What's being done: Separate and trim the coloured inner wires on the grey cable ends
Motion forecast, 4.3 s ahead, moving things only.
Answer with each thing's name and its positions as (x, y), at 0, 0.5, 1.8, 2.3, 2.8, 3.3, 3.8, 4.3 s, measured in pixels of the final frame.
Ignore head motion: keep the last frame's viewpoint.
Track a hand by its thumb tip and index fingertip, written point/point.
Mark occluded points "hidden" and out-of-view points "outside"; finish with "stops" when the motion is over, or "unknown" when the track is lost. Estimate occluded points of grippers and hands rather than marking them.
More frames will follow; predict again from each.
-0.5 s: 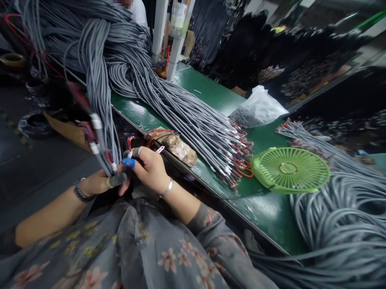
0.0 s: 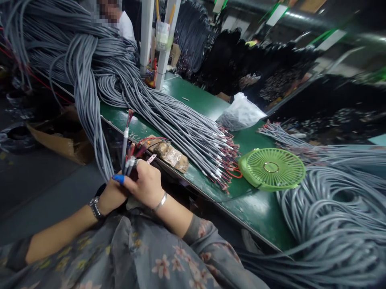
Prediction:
bunch of grey cables with white sleeves and coloured wire ends: (125, 168) (105, 168) (118, 175) (129, 180) (121, 173) (126, 174) (119, 170) (127, 163)
left hand: (139, 185)/(130, 186) (121, 169)/(122, 179) (141, 181)/(129, 188) (144, 191)/(128, 194) (142, 177)/(132, 187) (141, 184)/(130, 193) (140, 177)/(129, 186) (146, 173)/(137, 179)
right hand: (109, 176)/(128, 176) (135, 184)/(129, 186) (132, 181)/(137, 184) (128, 179)/(138, 182) (135, 175)/(141, 179) (131, 173)/(138, 177) (151, 159)/(146, 173) (152, 152)/(147, 166)

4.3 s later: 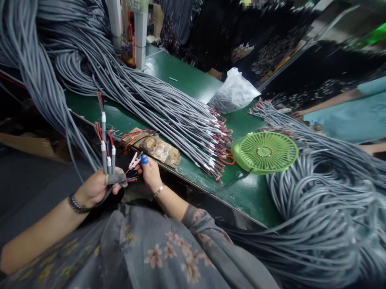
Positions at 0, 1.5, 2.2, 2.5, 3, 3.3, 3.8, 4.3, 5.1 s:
bunch of grey cables with white sleeves and coloured wire ends: (108, 169) (110, 171) (105, 172) (104, 172) (101, 177) (99, 173) (104, 171) (103, 177) (107, 177)
left hand: (132, 178)/(123, 183) (135, 176)/(122, 189) (131, 174)/(121, 187) (130, 173)/(119, 187) (127, 178)/(116, 190) (125, 176)/(117, 182) (129, 173)/(119, 185) (129, 177)/(118, 190) (130, 182)/(121, 190)
right hand: (138, 151)/(135, 165) (135, 146)/(130, 158) (134, 151)/(133, 164) (134, 151)/(131, 162) (137, 147)/(130, 161) (136, 148)/(130, 158) (136, 144)/(125, 158) (134, 150)/(128, 168) (124, 178)/(130, 181)

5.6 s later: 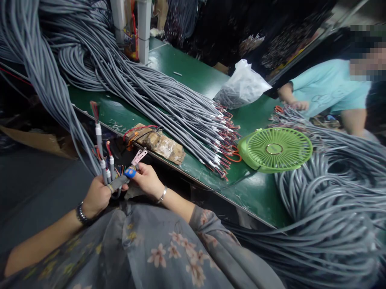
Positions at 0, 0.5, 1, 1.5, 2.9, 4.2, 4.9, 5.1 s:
bunch of grey cables with white sleeves and coloured wire ends: (107, 176) (101, 173) (100, 173) (106, 176) (115, 164) (111, 165) (106, 166) (110, 166)
left hand: (130, 179)/(122, 187) (125, 173)/(119, 178) (126, 172)/(119, 176) (129, 178)/(122, 185) (138, 173)/(125, 181) (136, 171)/(124, 181) (133, 171)/(123, 178) (133, 170)/(124, 178)
right hand: (115, 171)/(130, 174) (118, 175)/(131, 176) (117, 176)/(130, 177) (116, 173)/(131, 175) (139, 141)/(134, 155) (139, 140)/(135, 152) (140, 146)/(136, 159) (140, 144)/(132, 155)

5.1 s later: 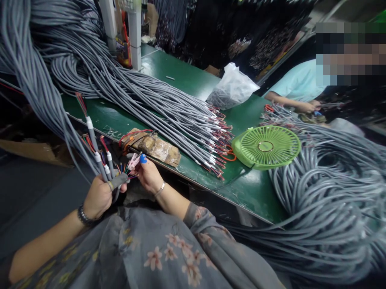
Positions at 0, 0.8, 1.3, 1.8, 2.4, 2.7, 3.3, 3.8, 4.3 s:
bunch of grey cables with white sleeves and coloured wire ends: (106, 173) (102, 175) (105, 175) (111, 181) (109, 177) (109, 182) (103, 179) (106, 180) (99, 179)
left hand: (130, 175)/(122, 184) (126, 175)/(117, 177) (130, 177)/(121, 180) (133, 186)/(120, 193) (130, 181)/(121, 186) (129, 188)/(122, 191) (128, 183)/(117, 190) (128, 186)/(121, 188) (124, 180)/(117, 184)
right hand: (136, 149)/(129, 160) (134, 150)/(132, 163) (135, 147)/(129, 160) (116, 177)/(129, 179) (121, 180)/(132, 180) (113, 178)/(126, 180) (115, 180)/(126, 178) (111, 177)/(126, 179) (113, 177)/(129, 179)

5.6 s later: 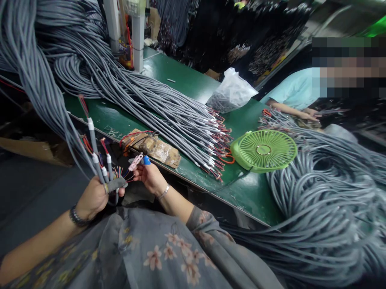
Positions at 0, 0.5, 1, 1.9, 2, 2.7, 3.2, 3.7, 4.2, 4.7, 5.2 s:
bunch of grey cables with white sleeves and coloured wire ends: (104, 174) (108, 170) (102, 176) (105, 174) (101, 176) (104, 172) (97, 172) (104, 173) (97, 178) (122, 187) (127, 196)
left hand: (128, 181)/(120, 184) (131, 178)/(123, 182) (127, 182)/(119, 185) (128, 178)/(120, 181) (126, 179)/(117, 181) (128, 176)/(119, 178) (121, 171)/(108, 175) (127, 173)/(117, 177) (123, 177)/(117, 179) (137, 199)/(127, 203) (138, 207)/(130, 211)
right hand: (135, 150)/(133, 166) (133, 149)/(134, 161) (134, 148)/(133, 163) (137, 146)/(131, 162) (136, 146)/(131, 163) (135, 150)/(130, 159) (135, 149)/(131, 162) (136, 147)/(131, 158) (143, 152)/(138, 165) (125, 190)/(126, 190) (127, 200)/(134, 204)

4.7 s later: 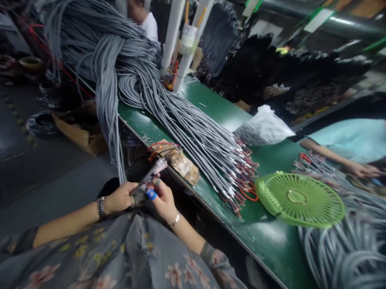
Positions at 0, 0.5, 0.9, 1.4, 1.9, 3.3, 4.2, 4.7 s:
bunch of grey cables with white sleeves and coloured wire ends: (142, 185) (143, 194) (119, 179) (128, 176) (128, 177) (128, 174) (136, 166) (139, 166)
left hand: (152, 201)/(140, 202) (152, 208)/(141, 211) (139, 181)/(139, 182) (150, 187)/(144, 189) (150, 188)/(146, 189) (146, 183)/(136, 189) (150, 182)/(141, 185) (152, 181)/(143, 185)
right hand: (145, 188)/(142, 189) (144, 198)/(147, 204) (145, 198)/(142, 199) (137, 194)/(139, 194) (129, 197)/(135, 197) (141, 180)/(147, 184) (162, 155)/(151, 168) (162, 151)/(150, 161)

